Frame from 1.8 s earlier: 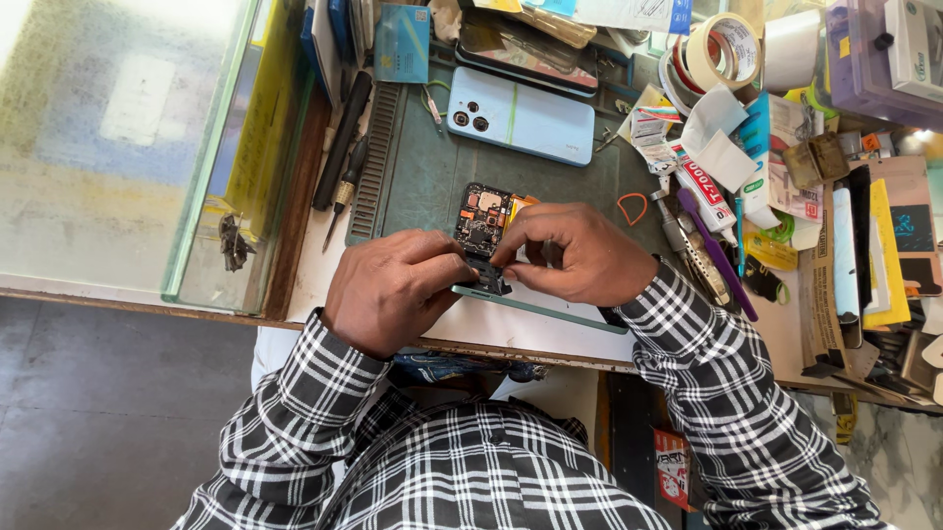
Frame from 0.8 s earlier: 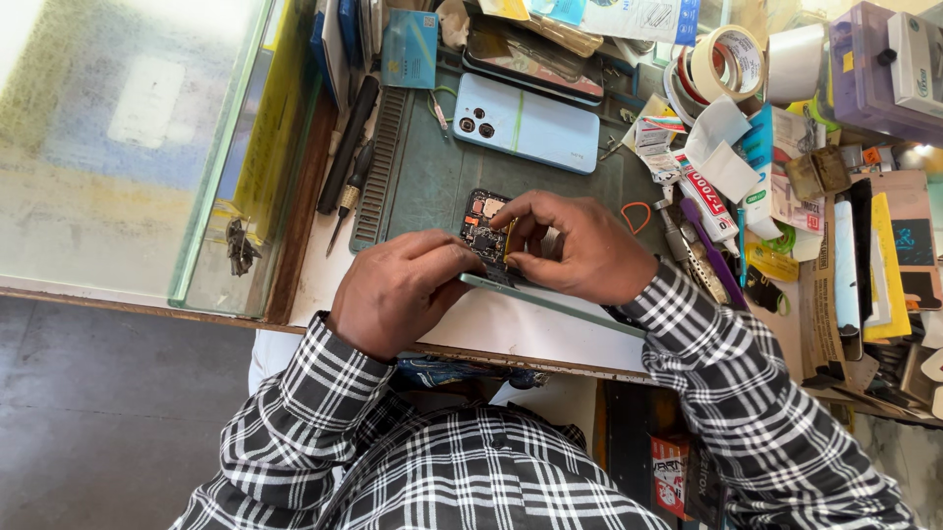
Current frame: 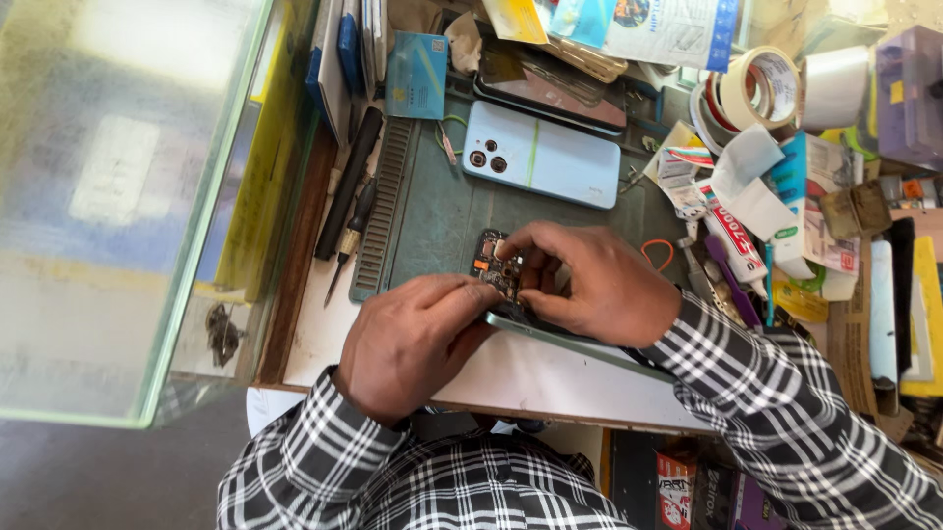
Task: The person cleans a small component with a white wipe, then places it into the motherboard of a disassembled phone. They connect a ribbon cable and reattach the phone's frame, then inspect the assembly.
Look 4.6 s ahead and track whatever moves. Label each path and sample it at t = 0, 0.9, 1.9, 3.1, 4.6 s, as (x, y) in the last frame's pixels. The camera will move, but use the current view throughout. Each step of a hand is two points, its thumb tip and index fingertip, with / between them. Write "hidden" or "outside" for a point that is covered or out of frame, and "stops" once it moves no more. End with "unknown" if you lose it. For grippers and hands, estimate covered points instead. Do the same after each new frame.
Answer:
right hand: (523, 299)/(503, 255) (528, 296)/(530, 275) (527, 302)/(546, 266) (543, 304)/(561, 273) (541, 299)/(567, 270)

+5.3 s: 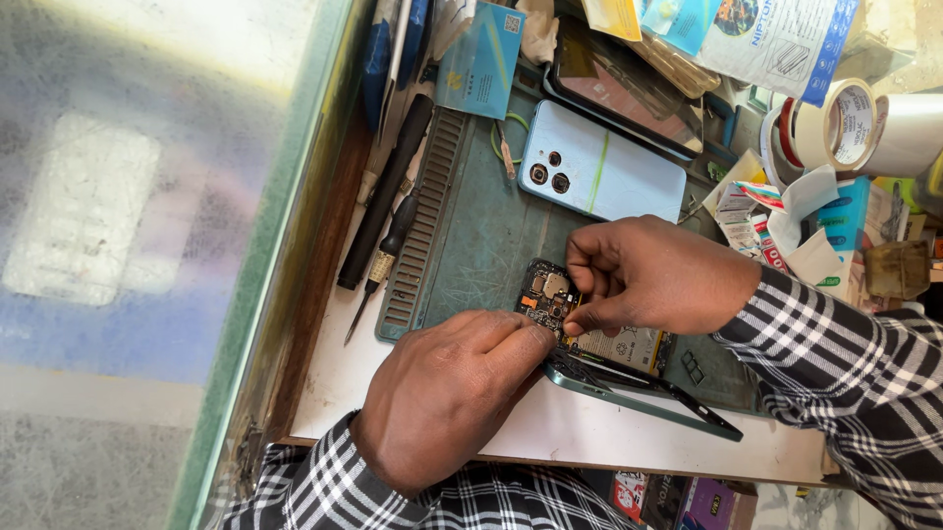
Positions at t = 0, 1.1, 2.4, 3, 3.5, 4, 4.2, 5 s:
green phone frame with black camera cover: (641, 393) (641, 392) (638, 388) (634, 383) (608, 323) (603, 322) (605, 328) (623, 343)
left hand: (531, 368)/(541, 343) (533, 371)/(537, 347) (532, 370)/(535, 344) (536, 364)/(536, 334) (537, 326)/(538, 265) (535, 315)/(534, 273) (537, 316)/(534, 277) (550, 335)/(549, 300)
right hand: (567, 324)/(601, 297) (563, 331)/(605, 291) (562, 330)/(584, 307) (569, 303)/(588, 286) (670, 310)/(660, 282) (641, 315)/(647, 289) (646, 323)/(643, 293) (620, 398)/(635, 320)

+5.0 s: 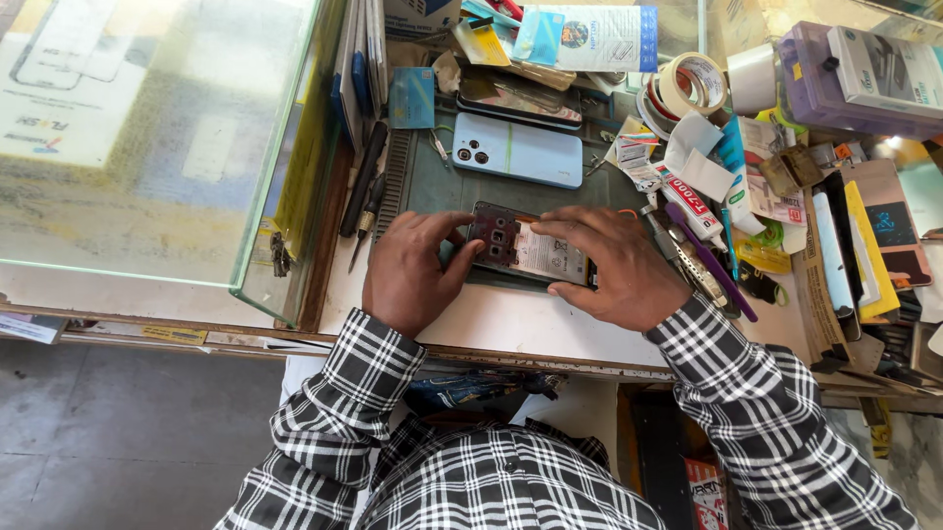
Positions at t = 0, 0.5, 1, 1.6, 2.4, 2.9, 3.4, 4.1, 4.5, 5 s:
disassembled phone with exposed motherboard and battery: (539, 252) (539, 252) (534, 246) (527, 243) (511, 271) (529, 312) (536, 319) (523, 325) (521, 318) (525, 313)
green phone frame with black camera cover: (535, 244) (537, 246) (533, 244) (531, 245) (512, 274) (533, 313) (541, 320) (529, 326) (530, 318) (533, 313)
left hand: (475, 246)/(469, 221) (477, 250)/(473, 226) (475, 250)/(470, 226) (482, 297)/(473, 278) (529, 300)/(543, 267) (536, 319)/(549, 305) (548, 329)/(558, 314) (555, 322)/(556, 310) (550, 310)/(553, 296) (527, 302)/(547, 282)
right hand: (554, 296)/(540, 225) (562, 294)/(544, 216) (559, 290)/(535, 205) (555, 288)/(544, 189) (530, 335)/(545, 235) (576, 328)/(578, 256) (594, 332)/(576, 278) (573, 363)/(577, 293) (544, 428)/(603, 310) (547, 408)/(604, 304)

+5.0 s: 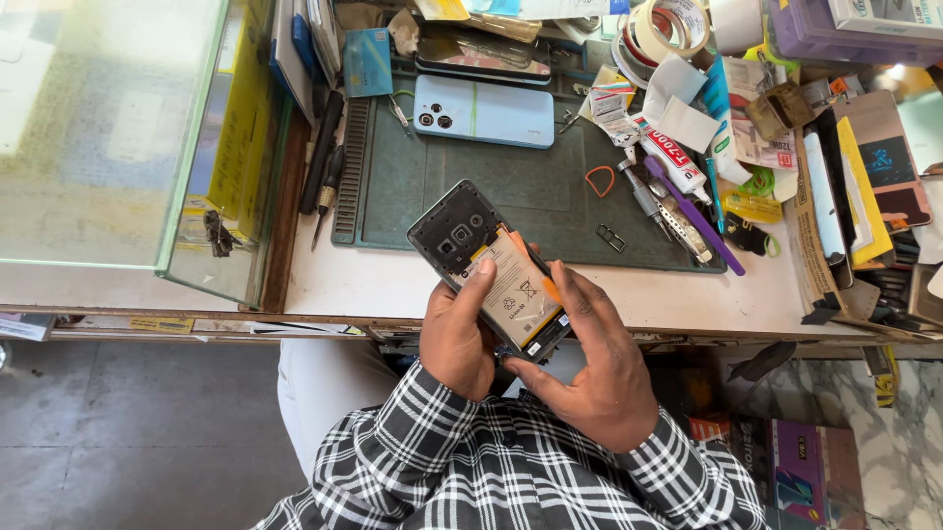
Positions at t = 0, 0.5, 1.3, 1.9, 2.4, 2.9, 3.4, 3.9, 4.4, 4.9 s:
disassembled phone with exposed motherboard and battery: (495, 275) (504, 272) (508, 258) (512, 268) (517, 265) (514, 268) (515, 264) (503, 262) (490, 252) (488, 256)
green phone frame with black camera cover: (492, 272) (501, 272) (504, 264) (511, 272) (517, 271) (515, 273) (516, 269) (499, 264) (485, 253) (483, 256)
left hand: (484, 261)/(508, 241) (412, 263)/(513, 225) (420, 258)/(537, 244) (428, 243)/(484, 212) (416, 243)/(477, 211) (408, 247)/(476, 222) (417, 246)/(480, 221) (432, 253)/(481, 218) (447, 254)/(497, 218) (459, 247)/(508, 219)
right hand: (511, 367)/(562, 257) (539, 362)/(568, 252) (524, 316)/(520, 267) (536, 313)/(536, 263) (558, 319)/(560, 264) (567, 327)/(569, 277) (550, 314)/(557, 255) (530, 296)/(518, 246) (516, 284)/(495, 232) (492, 281)/(484, 227)

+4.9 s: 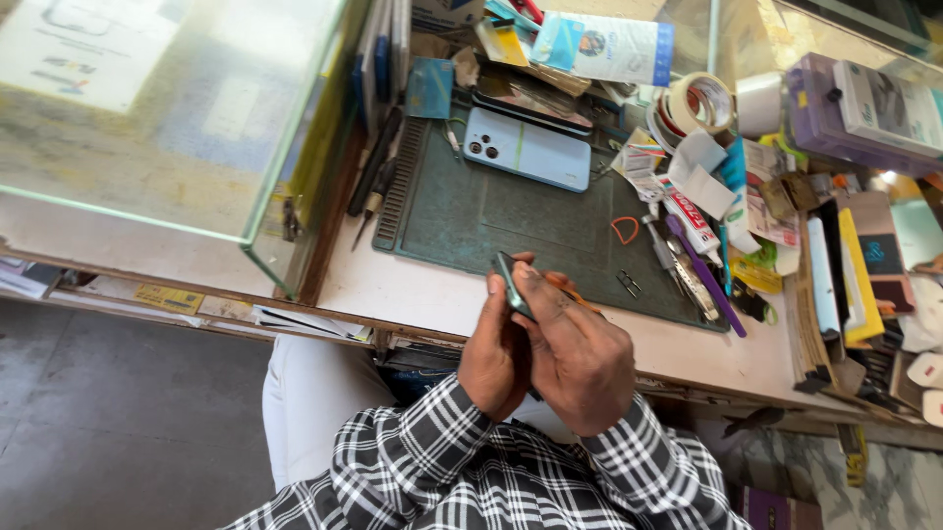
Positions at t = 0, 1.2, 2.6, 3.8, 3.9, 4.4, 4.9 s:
disassembled phone with exposed motherboard and battery: (517, 289) (526, 291) (533, 352) (520, 440) (521, 444) (526, 452) (509, 447)
green phone frame with black camera cover: (513, 289) (523, 297) (533, 349) (521, 427) (522, 433) (528, 436) (513, 437)
left hand: (489, 276)/(536, 257) (465, 275)/(512, 262) (499, 337)/(506, 317) (480, 405)/(493, 406) (480, 407)/(491, 414) (513, 419)/(501, 423) (457, 371)/(445, 398)
right hand: (521, 313)/(525, 262) (526, 339)/(540, 266) (604, 382)/(579, 375) (555, 453)/(541, 425) (549, 448)/(535, 428) (528, 443)/(537, 434) (574, 481)/(551, 459)

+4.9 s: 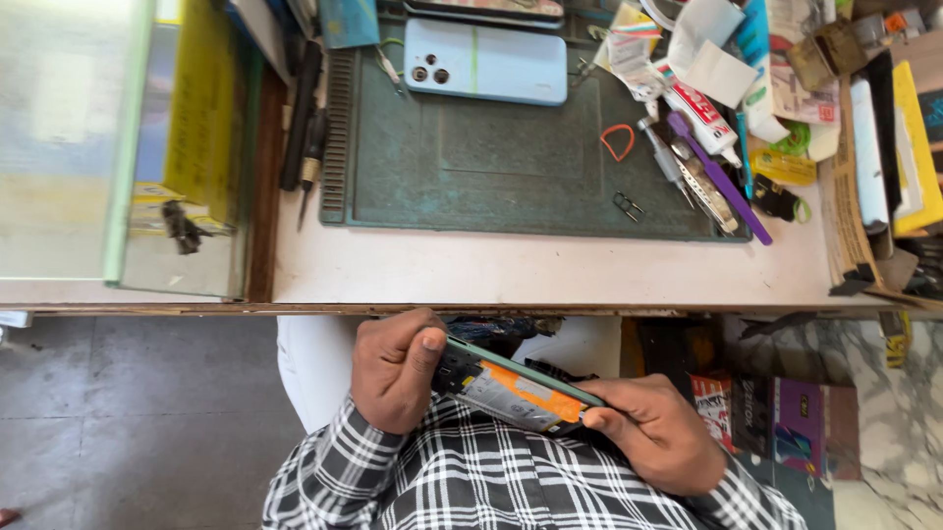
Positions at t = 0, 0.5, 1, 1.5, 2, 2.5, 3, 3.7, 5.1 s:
disassembled phone with exposed motherboard and battery: (511, 390) (506, 353) (514, 329) (518, 336) (527, 348) (537, 342) (543, 340) (523, 332) (511, 369)
green phone frame with black camera cover: (514, 380) (507, 350) (514, 326) (518, 334) (527, 345) (537, 339) (539, 337) (523, 325) (512, 363)
left hand: (438, 327)/(437, 352) (418, 294)/(422, 338) (414, 286)/(454, 311) (432, 296)/(436, 346) (447, 311)/(439, 353) (454, 305)/(451, 349) (468, 338)/(488, 347) (481, 318)/(460, 292) (460, 367)/(477, 346)
right hand: (584, 414)/(561, 390) (568, 399)/(548, 383) (599, 352)/(570, 339) (590, 344)/(563, 329) (582, 347)/(574, 325) (589, 320)/(588, 317) (603, 310)/(580, 297) (557, 367)/(550, 307) (560, 386)/(544, 350)

